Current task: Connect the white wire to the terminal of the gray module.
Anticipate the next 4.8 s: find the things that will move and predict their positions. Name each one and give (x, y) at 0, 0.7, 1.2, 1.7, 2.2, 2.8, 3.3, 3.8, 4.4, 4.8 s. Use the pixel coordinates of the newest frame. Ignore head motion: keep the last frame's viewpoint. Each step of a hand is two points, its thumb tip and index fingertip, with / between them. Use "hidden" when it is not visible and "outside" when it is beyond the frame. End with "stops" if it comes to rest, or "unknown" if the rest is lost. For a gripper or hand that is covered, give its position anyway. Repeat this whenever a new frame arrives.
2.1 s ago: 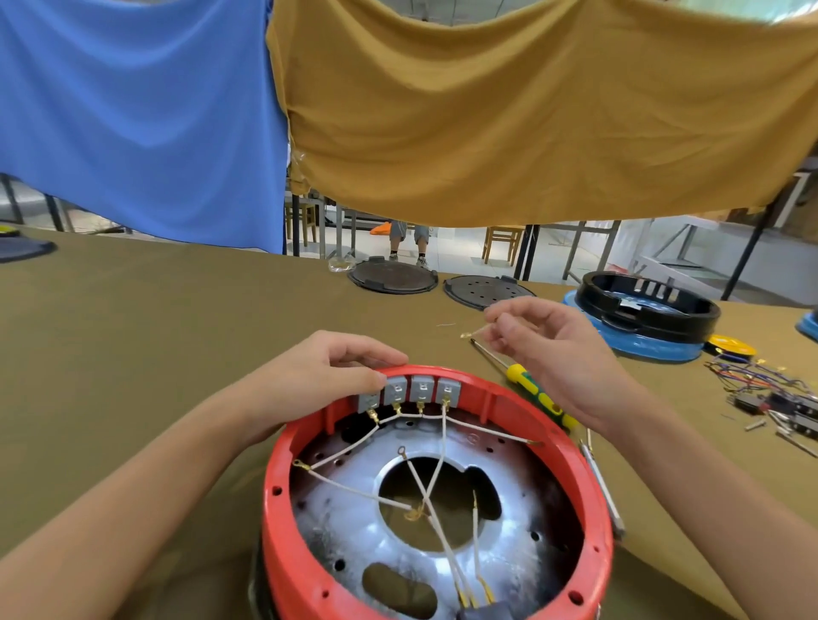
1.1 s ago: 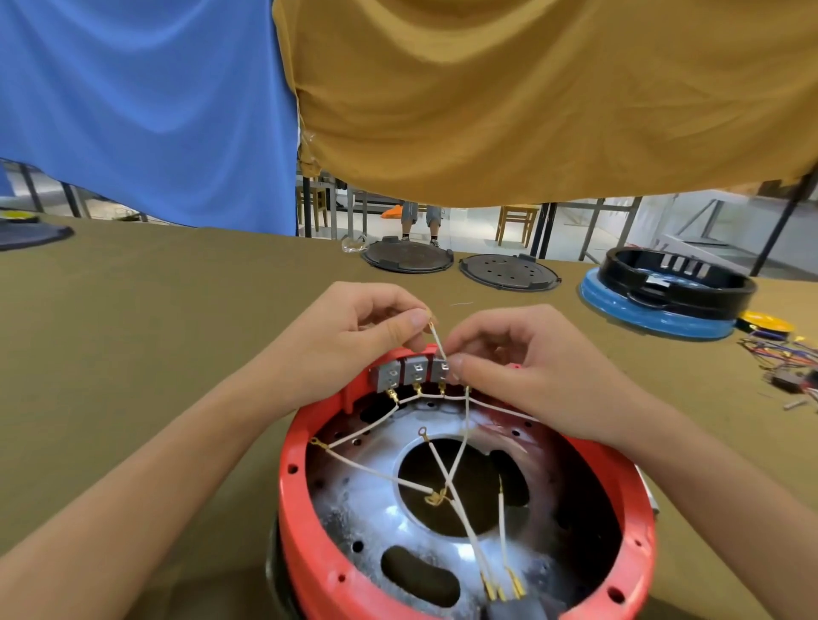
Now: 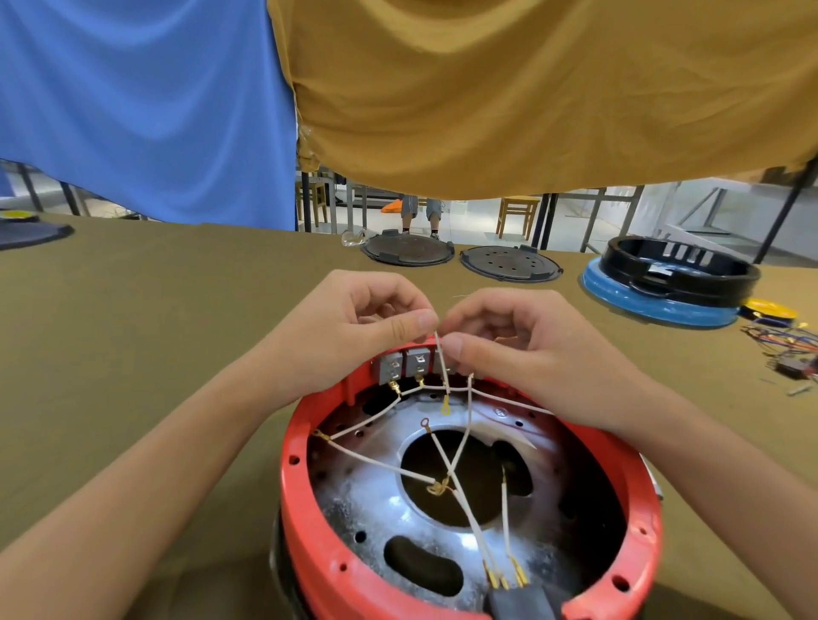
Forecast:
short white wire with brass terminals: (442, 364) (438, 382) (453, 380) (468, 378) (469, 377) (467, 368) (466, 376) (460, 378) (453, 381) (449, 386)
left hand: (437, 317)/(437, 325) (436, 344)/(434, 362) (415, 349)/(436, 329) (410, 354)/(435, 332) (410, 356)/(437, 333) (412, 354)/(437, 331) (414, 356)/(438, 333) (423, 353)/(438, 331) (414, 352)/(433, 332) (416, 355)/(436, 329)
right hand: (447, 345)/(438, 335) (443, 379)/(436, 348) (459, 374)/(445, 372) (472, 385)/(450, 381) (472, 385)/(456, 378) (459, 384)/(462, 381) (463, 390)/(460, 383) (467, 385)/(458, 383) (453, 378)/(461, 386) (464, 352)/(456, 356)

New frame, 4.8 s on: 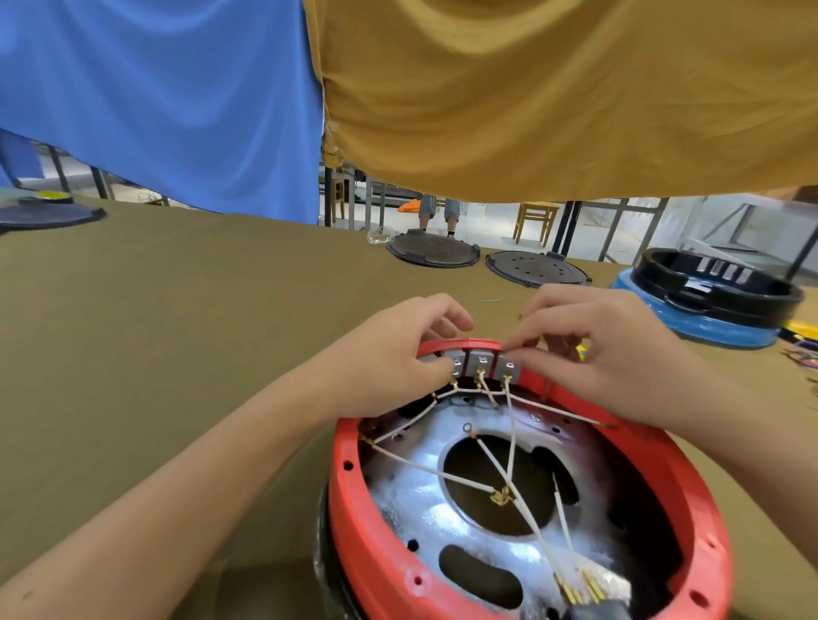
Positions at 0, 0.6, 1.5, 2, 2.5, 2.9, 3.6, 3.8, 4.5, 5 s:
round red appliance housing: (524, 495) (511, 492) (499, 490) (498, 490) (504, 491) stops
left hand: (455, 360)/(477, 334) (468, 386)/(504, 405) (479, 361)/(487, 342) (482, 368)/(488, 343) (480, 367)/(488, 342) (483, 369)/(488, 343) (478, 364)/(489, 344) stops
right hand: (509, 360)/(499, 363) (507, 429)/(517, 432) (510, 377)/(503, 350) (503, 367)/(501, 346) (501, 374)/(502, 352) (507, 382)/(492, 378) (512, 378)/(490, 375) (505, 378)/(489, 381) (498, 374)/(486, 379) (502, 373)/(493, 381)

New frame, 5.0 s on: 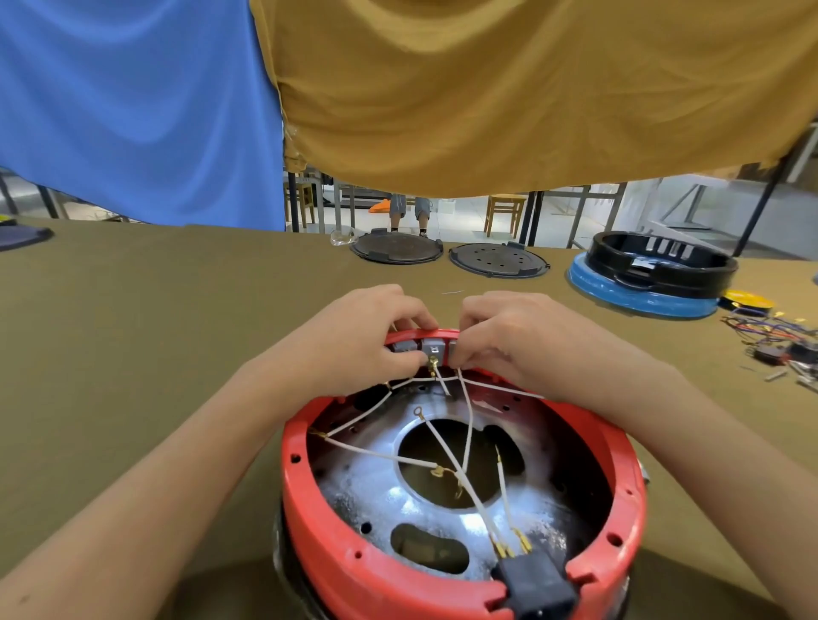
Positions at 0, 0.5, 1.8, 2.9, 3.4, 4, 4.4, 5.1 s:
round red appliance housing: (463, 469) (460, 469) (449, 447) (486, 457) (488, 463) stops
bent white jumper wire with brass terminals: hidden hidden (574, 315) (430, 324) (430, 325) (424, 368) stops
left hand: (430, 352)/(442, 328) (433, 354)/(441, 330) (405, 338)/(423, 319) (410, 335)/(412, 337) (418, 325)/(413, 338) (405, 350)/(413, 329) (413, 370)/(406, 340) (413, 371)/(406, 340)
right hand: (453, 358)/(447, 367) (459, 361)/(442, 354) (566, 318)/(571, 322) (441, 318)/(442, 322) (441, 323)/(443, 313) (433, 368)/(425, 373) stops

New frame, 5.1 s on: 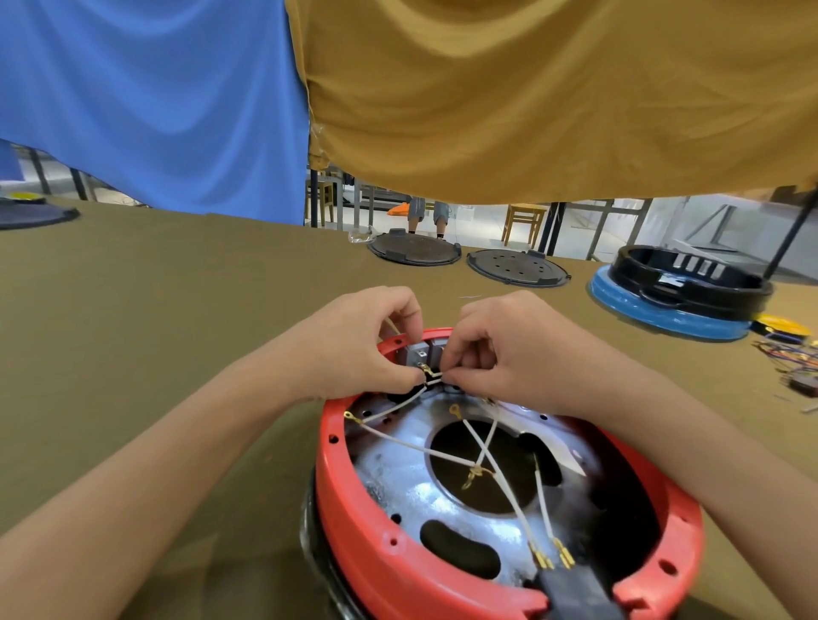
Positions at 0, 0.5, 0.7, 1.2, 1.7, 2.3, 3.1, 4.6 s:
left hand: (426, 373)/(421, 341) (441, 380)/(422, 340) (445, 373)/(424, 337) (449, 376)/(452, 376) (441, 379)/(445, 382) (440, 376)/(442, 337) (433, 377)/(443, 336) (424, 373)/(441, 335)
right hand: (445, 375)/(441, 379) (438, 375)/(437, 377) (443, 369)/(444, 371) (453, 367)/(457, 378) (452, 372)/(451, 381) (452, 366)/(455, 364) (451, 364)/(434, 323) (450, 363)/(433, 327)

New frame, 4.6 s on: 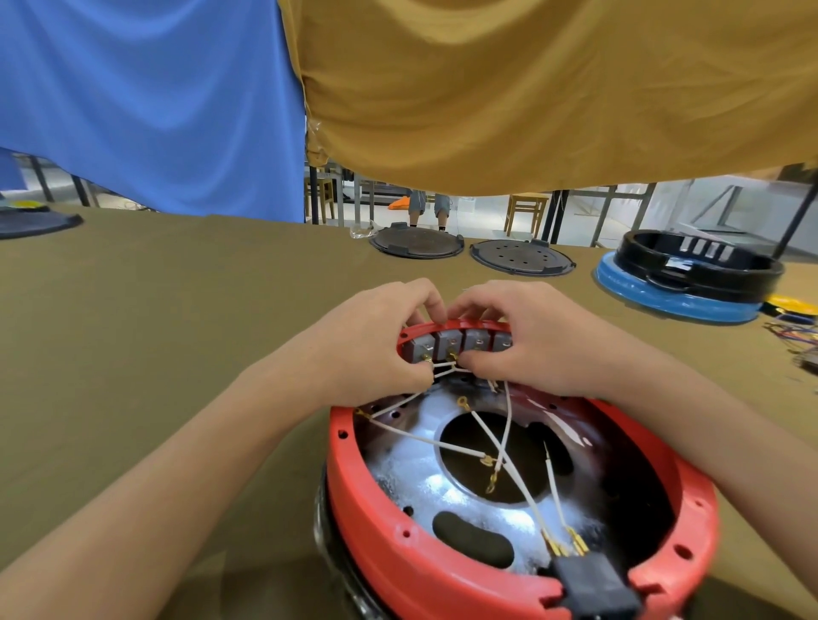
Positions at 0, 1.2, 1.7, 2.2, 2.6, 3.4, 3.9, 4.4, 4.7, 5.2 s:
round red appliance housing: (516, 469) (514, 468) (513, 470) (439, 436) (454, 430) (468, 433) (475, 436) (485, 442) stops
bent white jumper wire with brass terminals: (445, 364) (449, 363) (441, 346) stops
long white wire with four spade connectors: hidden hidden hidden (654, 386) (654, 386) (600, 291) (607, 223) (496, 272) (505, 268) (482, 262)
left hand: (431, 366)/(448, 328) (441, 365)/(444, 324) (442, 338)/(447, 325) (392, 321)/(417, 302) (398, 324)/(415, 297) (395, 321)/(421, 304) (400, 322)/(424, 305) (426, 293)/(428, 299) (415, 276)/(426, 283) (402, 268)/(397, 275)
right hand: (457, 356)/(439, 320) (454, 357)/(437, 325) (469, 314)/(443, 302) (502, 303)/(480, 315) (590, 329)/(580, 327) (603, 307)/(589, 303) (553, 233)/(542, 229) (442, 308)/(443, 284) (449, 310)/(461, 265) (457, 323)/(443, 272)

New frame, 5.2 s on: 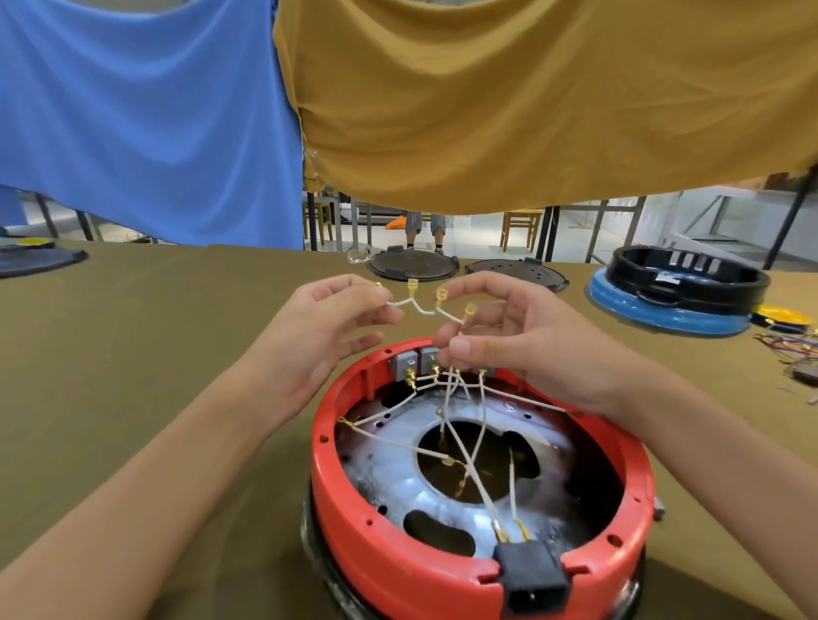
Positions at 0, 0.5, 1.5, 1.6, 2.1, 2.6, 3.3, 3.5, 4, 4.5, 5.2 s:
long white wire with four spade connectors: (458, 320) (476, 308) (467, 330) (471, 326) (472, 324) (477, 335) (451, 392) (450, 407) (452, 418) (458, 415) (463, 408)
left hand: (396, 300)/(392, 308) (416, 320)/(426, 330) (423, 324)/(427, 320) (424, 327)/(428, 321) (420, 322)/(429, 317) (419, 333)/(430, 329) (399, 346)/(413, 337) (398, 358)/(400, 348) (409, 368)/(408, 353) (412, 368)/(411, 353) (408, 364)/(407, 343)
right hand: (450, 352)/(436, 302) (476, 304)/(472, 294) (447, 344)/(436, 314) (448, 336)/(440, 311) (448, 326)/(443, 302) (440, 339)/(431, 334) (417, 369)/(419, 371) (422, 376)/(427, 383) (423, 379)/(428, 386) (422, 374)/(425, 381) (419, 373)/(422, 372)

